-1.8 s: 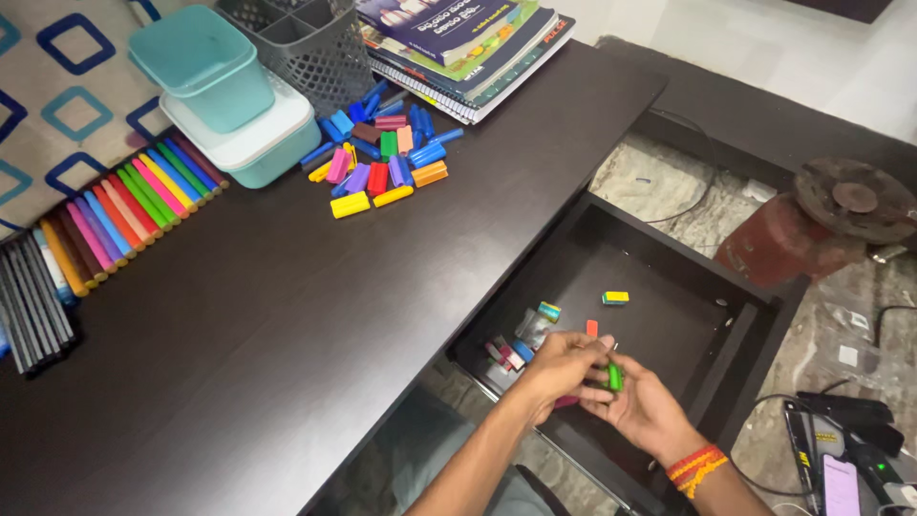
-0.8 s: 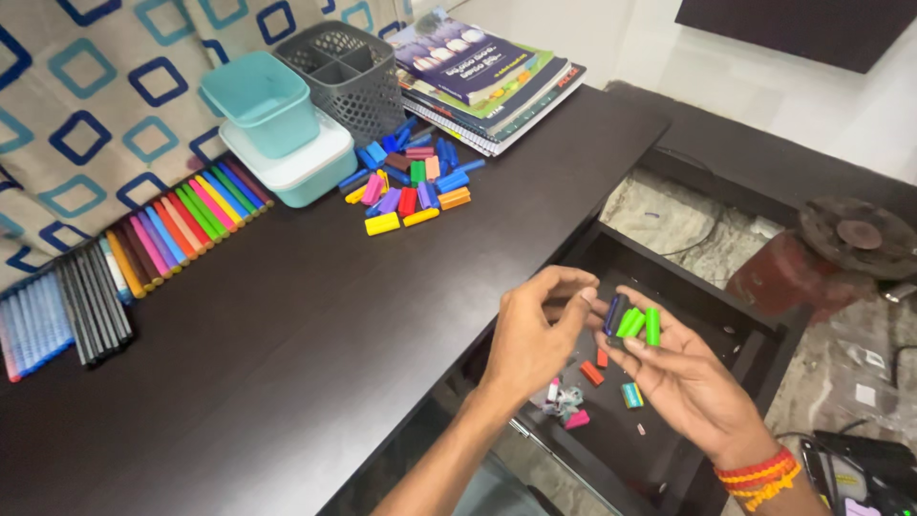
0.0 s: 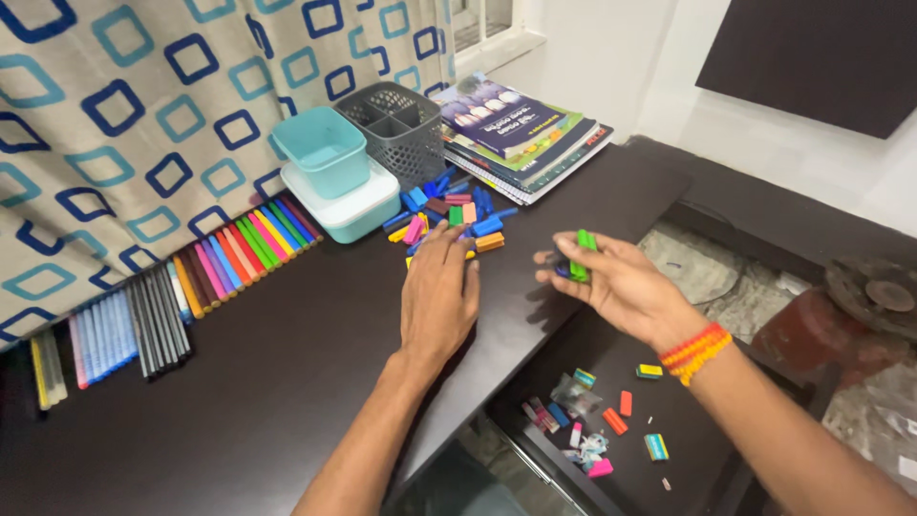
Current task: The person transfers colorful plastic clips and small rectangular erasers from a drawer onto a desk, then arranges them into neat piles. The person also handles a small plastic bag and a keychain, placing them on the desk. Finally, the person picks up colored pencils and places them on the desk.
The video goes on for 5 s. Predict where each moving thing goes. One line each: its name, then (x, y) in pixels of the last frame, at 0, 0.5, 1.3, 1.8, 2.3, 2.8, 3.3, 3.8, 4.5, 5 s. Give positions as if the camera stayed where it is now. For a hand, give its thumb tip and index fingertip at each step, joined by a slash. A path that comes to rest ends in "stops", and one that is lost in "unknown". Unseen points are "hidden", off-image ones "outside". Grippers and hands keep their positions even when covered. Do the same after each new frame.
bunch of green and navy plastic clips: (579, 257) (511, 193) (479, 186) (472, 198) (455, 206) hidden hidden hidden (497, 202) (497, 202)
left hand: (474, 267)/(469, 239) (481, 276)/(451, 234) (476, 273)/(446, 234) (475, 272)/(443, 237) (474, 273)/(441, 237) (475, 273)/(433, 233) (472, 272)/(438, 235) (472, 270)/(437, 233) (482, 266)/(442, 225) (596, 286)/(581, 242)
right hand: (570, 241)/(558, 244) (492, 173)/(486, 176) (469, 167)/(477, 161) (481, 193)/(469, 186) (440, 212)/(436, 188) (444, 235)/(441, 194) (445, 205)/(446, 181) (459, 245)/(449, 211) (554, 187)/(531, 192) (620, 246)/(609, 230)

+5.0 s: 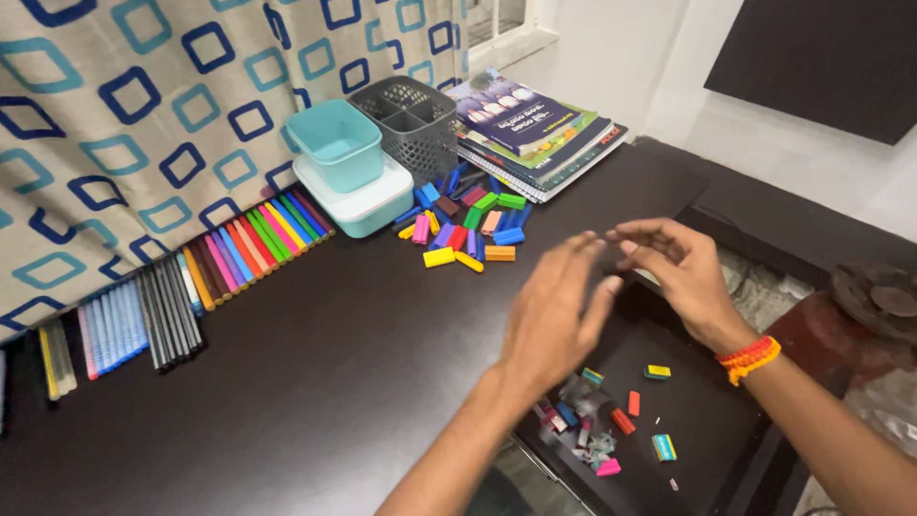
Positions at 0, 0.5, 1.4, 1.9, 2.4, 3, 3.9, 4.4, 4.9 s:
pink plastic clip: (608, 467) (608, 467) hidden hidden (638, 450) (609, 413) (607, 407) (596, 399) (633, 425)
orange-red plastic clip: (622, 421) (622, 421) (621, 415) (640, 428) (666, 460) (661, 478) (653, 505) (640, 462) (640, 447)
dark red plastic clip: hidden hidden outside outside outside hidden hidden (625, 456) (632, 436)
left hand: (611, 286)/(596, 242) (647, 370)/(639, 342) (612, 469)/(618, 464) (618, 474)/(622, 466) (644, 469)/(622, 460) (612, 424)/(598, 414) (618, 417)/(595, 406) (610, 404)/(603, 405) (639, 376)/(623, 390)
right hand: (631, 248)/(620, 231) (660, 339)/(649, 325) (623, 426)/(623, 409) (649, 436)/(636, 414) (664, 481)/(658, 465) outside outside (631, 440)/(617, 438) (650, 400)/(623, 413)

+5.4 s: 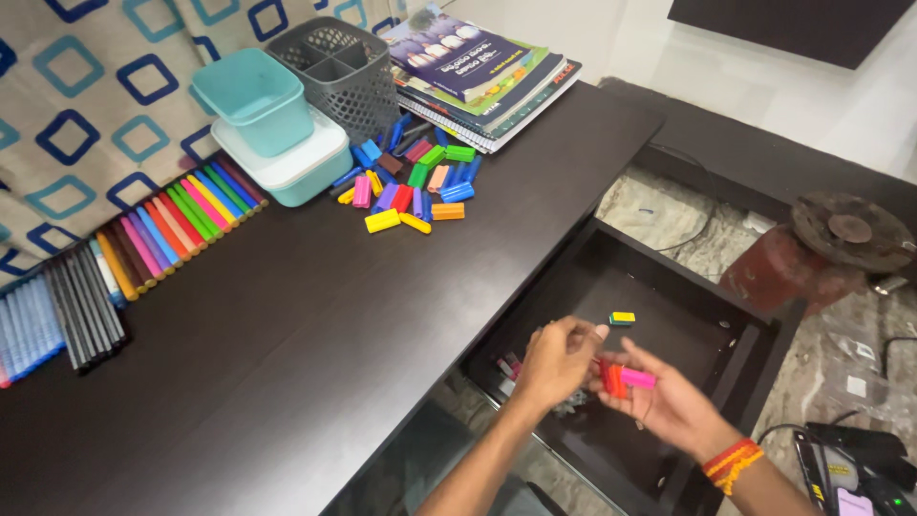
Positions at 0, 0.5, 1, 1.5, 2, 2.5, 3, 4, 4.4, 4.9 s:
pink plastic clip: (638, 378) (652, 320) (619, 270) (537, 200) (455, 140) hidden hidden hidden (414, 167) (414, 167)
orange-red plastic clip: (616, 380) (632, 320) (603, 284) (519, 206) (440, 146) (398, 164) hidden hidden (388, 164) (388, 164)
dark red plastic clip: (605, 376) (618, 318) (585, 279) (500, 213) (413, 154) hidden hidden hidden hidden hidden
left hand: (603, 330)/(595, 336) (607, 305)/(608, 289) (503, 247)/(496, 217) (433, 230)/(392, 190) (438, 232)/(387, 186) (438, 233)/(385, 187) (436, 234)/(372, 183) (436, 232)/(366, 172) (437, 224)/(366, 171) (467, 210)/(413, 156)
right hand: (630, 342)/(598, 358) (649, 299)/(617, 292) (609, 277)/(579, 256) (508, 207)/(495, 200) (432, 162)/(425, 138) (394, 166)/(390, 143) (393, 190)/(383, 149) (391, 192)/(370, 159) (415, 187)/(401, 150) (502, 163)/(489, 147)

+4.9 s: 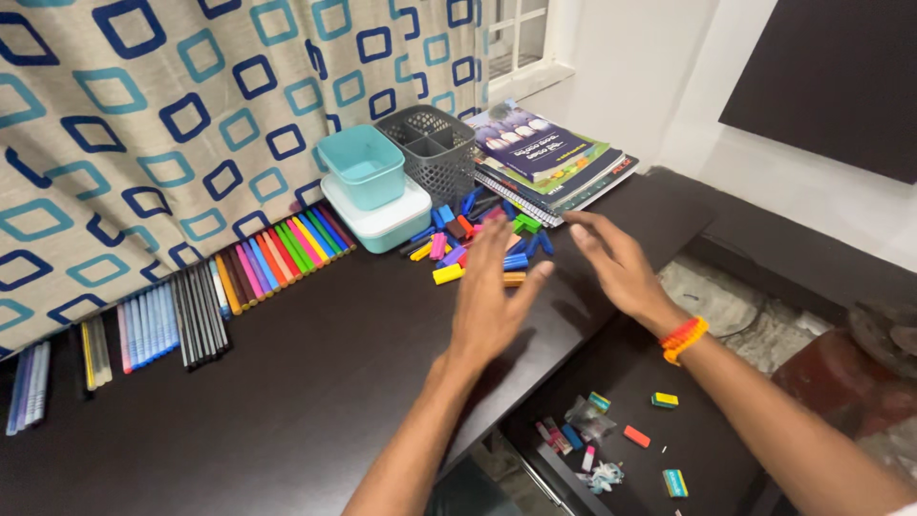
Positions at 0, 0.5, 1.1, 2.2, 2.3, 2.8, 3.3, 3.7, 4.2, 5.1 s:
white and light blue keychain: hidden hidden hidden (635, 430) (639, 425) hidden hidden hidden hidden (687, 439)
small clear plastic bag: (589, 420) hidden hidden hidden (636, 391) (652, 382) stops
teal and yellow striped eraser: (598, 401) (598, 401) (598, 401) (652, 376) (653, 373) stops
blue eraser: (572, 436) hidden hidden (618, 398) stops
white and lime green eraser: hidden hidden hidden hidden hidden hidden hidden (589, 462) (589, 462) (634, 448)
left hand: (549, 267)/(506, 219) (683, 371)/(652, 313) (603, 417)/(617, 391) (564, 424)/(578, 403) (566, 433)/(576, 413) (598, 462)/(587, 425) (584, 450)/(583, 441) (581, 438)/(591, 423) (575, 428)/(580, 415) (617, 486)/(634, 469)
right hand: (579, 232)/(567, 217) (690, 283)/(668, 270) (677, 367)/(671, 359) (622, 442)/(615, 399) (628, 440)/(623, 387) (619, 460)/(609, 432) (651, 450)/(633, 436) (658, 415)/(651, 395) (643, 445)/(633, 439) outside

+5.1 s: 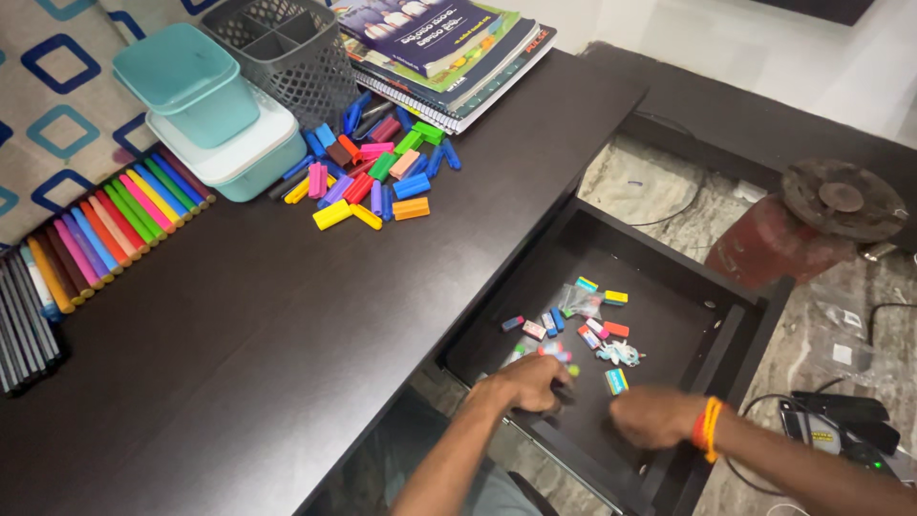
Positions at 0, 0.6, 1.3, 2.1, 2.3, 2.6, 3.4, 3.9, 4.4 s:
white and light blue keychain: (619, 353) (616, 356) (648, 324) (573, 303) (571, 277) (546, 223) (496, 136) stops
left hand: (553, 411)/(570, 389) (547, 364)/(542, 354) (556, 357)/(552, 352) (573, 313)/(565, 290) (566, 283)/(558, 270) (555, 254)/(523, 222) (523, 183)/(515, 128) (514, 178)/(504, 132) (508, 197)/(478, 151)
right hand: (639, 433)/(642, 434) (618, 364)/(625, 341) (642, 312)/(640, 320) (604, 294)/(601, 304) (614, 277)/(599, 281) (590, 229)/(581, 231) (520, 141)/(532, 154) (548, 118)/(548, 115) (404, 75)/(422, 58)

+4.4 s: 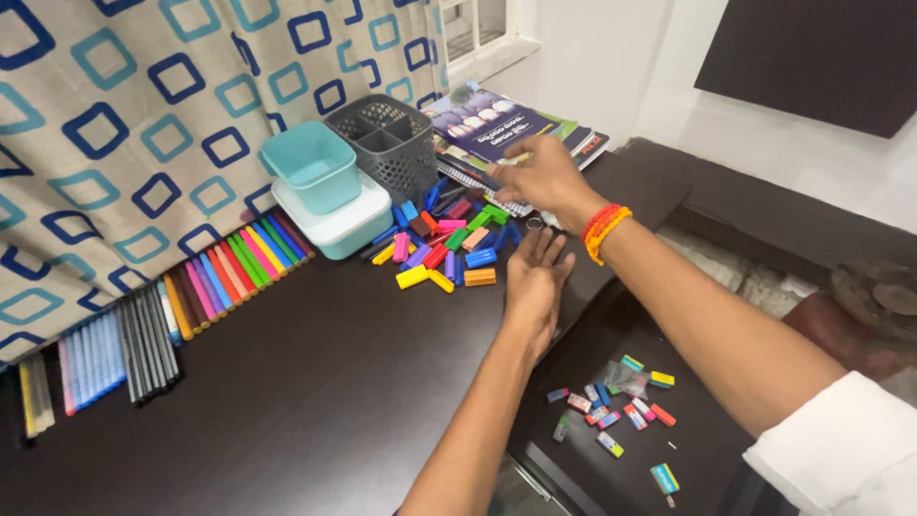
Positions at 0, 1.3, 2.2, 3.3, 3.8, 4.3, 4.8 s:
small clear plastic bag: (626, 380) (626, 380) (628, 386) (673, 438) (654, 449) (636, 412) (670, 373)
teal and yellow striped eraser: (665, 479) (665, 479) (665, 479) (665, 479) (647, 471) (620, 445) (595, 419)
left hand: (563, 270)/(538, 230) (582, 269)/(571, 238) (591, 408)/(595, 399) (571, 404)/(577, 395) (567, 407)/(576, 397) (627, 419)/(625, 416) (601, 415)/(598, 412)
right hand: (489, 170)/(502, 157) (632, 240)/(630, 233) (629, 403)/(630, 375) (654, 463)/(678, 449) (647, 474)/(651, 450) (628, 436)/(625, 401) (672, 388)/(661, 365)

